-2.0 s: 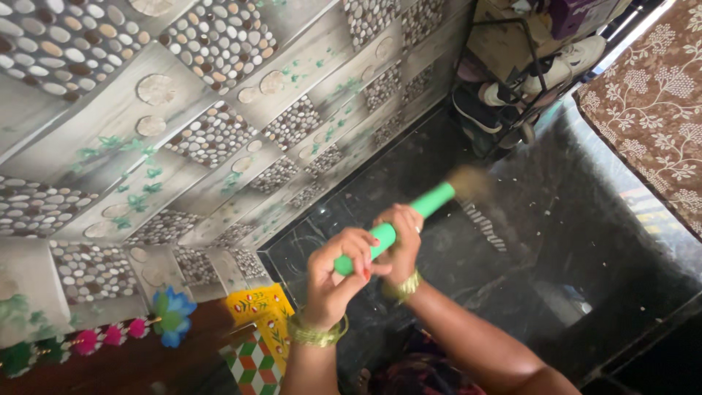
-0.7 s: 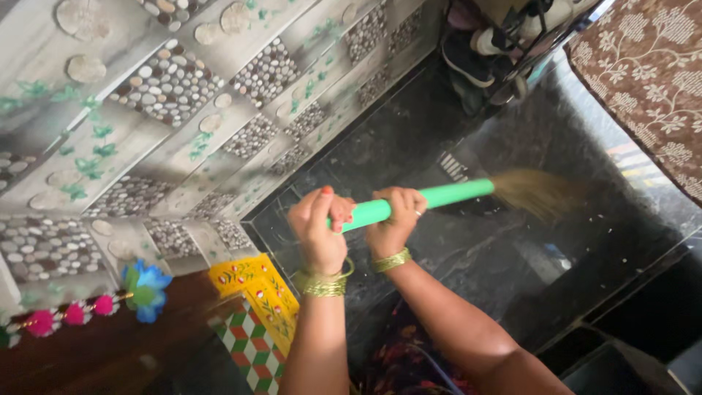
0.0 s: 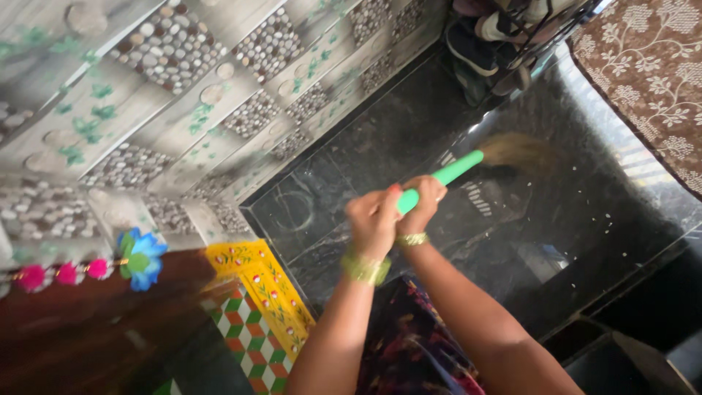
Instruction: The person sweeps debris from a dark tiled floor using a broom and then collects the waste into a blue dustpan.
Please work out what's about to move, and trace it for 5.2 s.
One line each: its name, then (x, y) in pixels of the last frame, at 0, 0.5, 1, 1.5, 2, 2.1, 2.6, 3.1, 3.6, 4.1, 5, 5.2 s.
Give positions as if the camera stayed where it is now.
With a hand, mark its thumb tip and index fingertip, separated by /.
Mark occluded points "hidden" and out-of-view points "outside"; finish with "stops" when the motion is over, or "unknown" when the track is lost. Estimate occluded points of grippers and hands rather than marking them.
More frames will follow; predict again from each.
grass broom with green handle: (457, 168) (316, 266) (478, 271) (409, 326) (424, 322) (423, 318) (465, 328) (589, 390) (609, 336) (601, 377) outside outside
left hand: (394, 194)/(399, 208) (345, 305)/(337, 315) (448, 304)/(444, 306) (412, 345)/(405, 348) (416, 319)/(409, 322) (407, 306)/(401, 309) (441, 317)/(439, 323) outside outside outside outside outside
right hand: (400, 188)/(406, 190) (319, 286)/(321, 282) (431, 280)/(436, 274) (409, 353)/(408, 321) (451, 360)/(451, 331) (463, 361)/(463, 333) (546, 346)/(544, 319) outside/(514, 367) (565, 339)/(563, 323) (574, 378)/(567, 371) outside (600, 389)/(601, 376)

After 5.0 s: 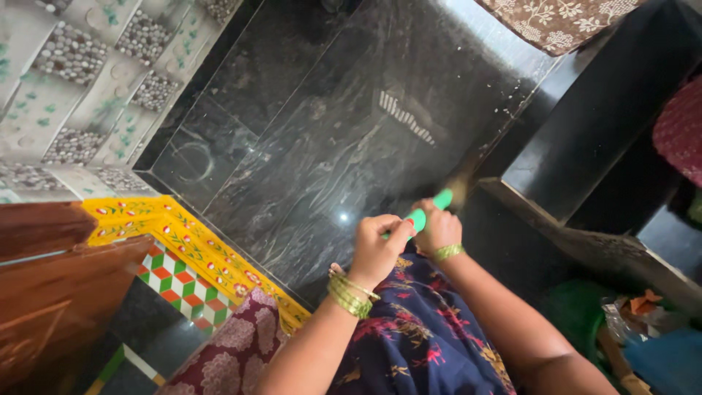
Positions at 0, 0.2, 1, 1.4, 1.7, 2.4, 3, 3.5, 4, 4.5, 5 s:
grass broom with green handle: (440, 202) (431, 188) (495, 137) (350, 188) (219, 185) (104, 68) outside outside outside (220, 8) outside
left hand: (408, 223)/(409, 239) (443, 218)/(436, 227) (472, 271)/(456, 268) (328, 315)/(310, 310) (211, 302)/(192, 310) (91, 123)/(75, 128) (35, 17)/(14, 12) outside (137, 16)/(136, 6) (190, 48)/(193, 43) (274, 59)/(288, 52)
right hand: (412, 221)/(417, 208) (416, 208)/(419, 198) (470, 168)/(465, 166) (362, 205)/(355, 192) (252, 207)/(242, 194) (145, 124)/(135, 115) (114, 21)/(111, 21) outside (182, 28)/(182, 18) (219, 53)/(222, 49) (277, 37)/(278, 25)

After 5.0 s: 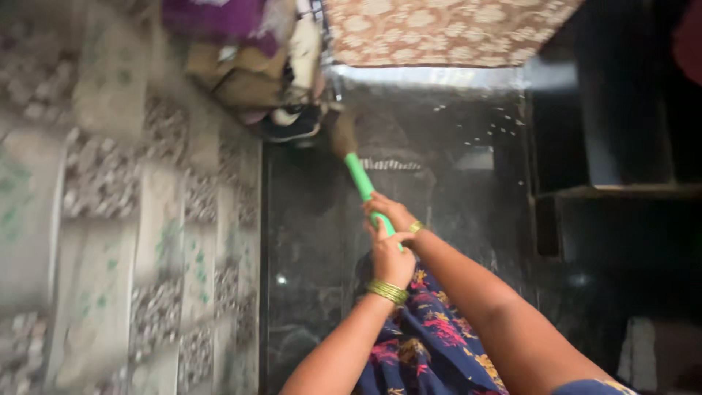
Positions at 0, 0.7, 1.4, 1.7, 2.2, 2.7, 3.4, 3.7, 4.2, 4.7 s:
grass broom with green handle: (359, 176) (400, 179) (406, 163) (401, 160) (381, 129) (395, 114) (459, 142) (430, 122) (445, 130) (456, 139)
left hand: (405, 249)/(413, 236) (412, 265)/(418, 251) (400, 169)/(402, 155) (405, 183)/(408, 181) (381, 148)/(386, 142) (400, 141)/(400, 132) (425, 177)/(432, 166) (383, 201)/(384, 188) (427, 172)/(426, 157) (423, 224)/(424, 189)
right hand: (372, 222)/(369, 213) (388, 236)/(389, 230) (431, 186)/(434, 173) (410, 220)/(421, 214) (384, 166)/(390, 159) (388, 152)/(401, 138) (434, 161)/(447, 156) (389, 175)/(397, 163) (420, 167)/(427, 158) (417, 193)/(428, 181)

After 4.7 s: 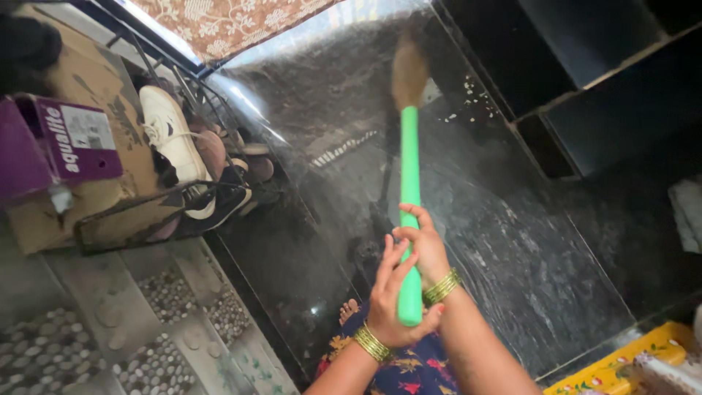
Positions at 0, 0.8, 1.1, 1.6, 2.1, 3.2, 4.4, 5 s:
grass broom with green handle: (409, 148) (561, 184) (579, 126) outside outside outside outside outside
left hand: (438, 302)/(412, 252) outside (606, 348)/outside (587, 12)/outside outside unknown
right hand: (400, 232)/(405, 206) (562, 293)/(551, 223) (584, 199)/(553, 142) (559, 11)/(526, 1) outside outside outside outside

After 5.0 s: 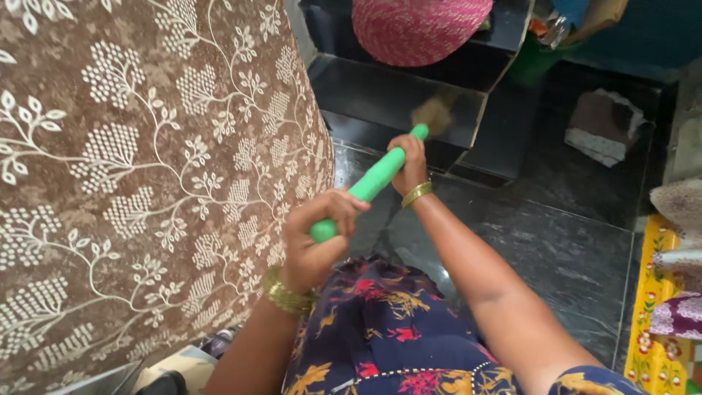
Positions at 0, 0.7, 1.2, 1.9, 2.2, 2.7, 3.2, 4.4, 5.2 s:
grass broom with green handle: (389, 165) (349, 131) (368, 9) outside outside outside (339, 28) (356, 61) (379, 46)
pink oval woven mat: (420, 22) (420, 22) (420, 22) (420, 22) (420, 22) (420, 22) (469, 141) outside outside
left hand: (337, 238)/(337, 234) (319, 145)/(314, 100) (349, 26)/outside outside outside outside (354, 50)/(319, 19) outside (347, 19)/outside
right hand: (394, 157)/(394, 152) (360, 117)/(359, 111) (356, 81)/(364, 63) (312, 54)/(330, 23) (303, 48)/(315, 18) (386, 100)/(409, 73) (510, 187)/(562, 189) (362, 124)/(377, 103) (414, 50)/(412, 34)

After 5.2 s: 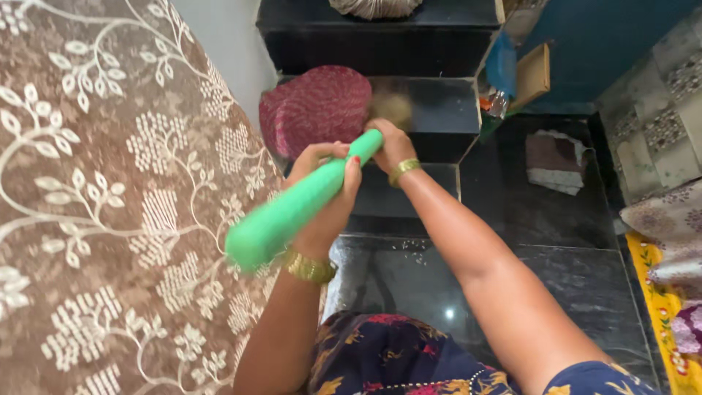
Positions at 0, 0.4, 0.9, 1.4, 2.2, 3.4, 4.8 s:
grass broom with green handle: (356, 154) (388, 161) (406, 168) (355, 219) (401, 184) (314, 269) (428, 258)
left hand: (355, 166)/(343, 155) (358, 200)/(357, 190) (419, 202)/(416, 198) (429, 312)/(403, 296) (438, 244)/(428, 230) (372, 346)/(362, 346) (438, 300)/(438, 297)
right hand: (371, 140)/(367, 131) (404, 139)/(402, 130) (399, 150)/(396, 143) (331, 207)/(336, 189) (387, 183)/(395, 168) (342, 316)/(330, 306) (426, 285)/(424, 281)

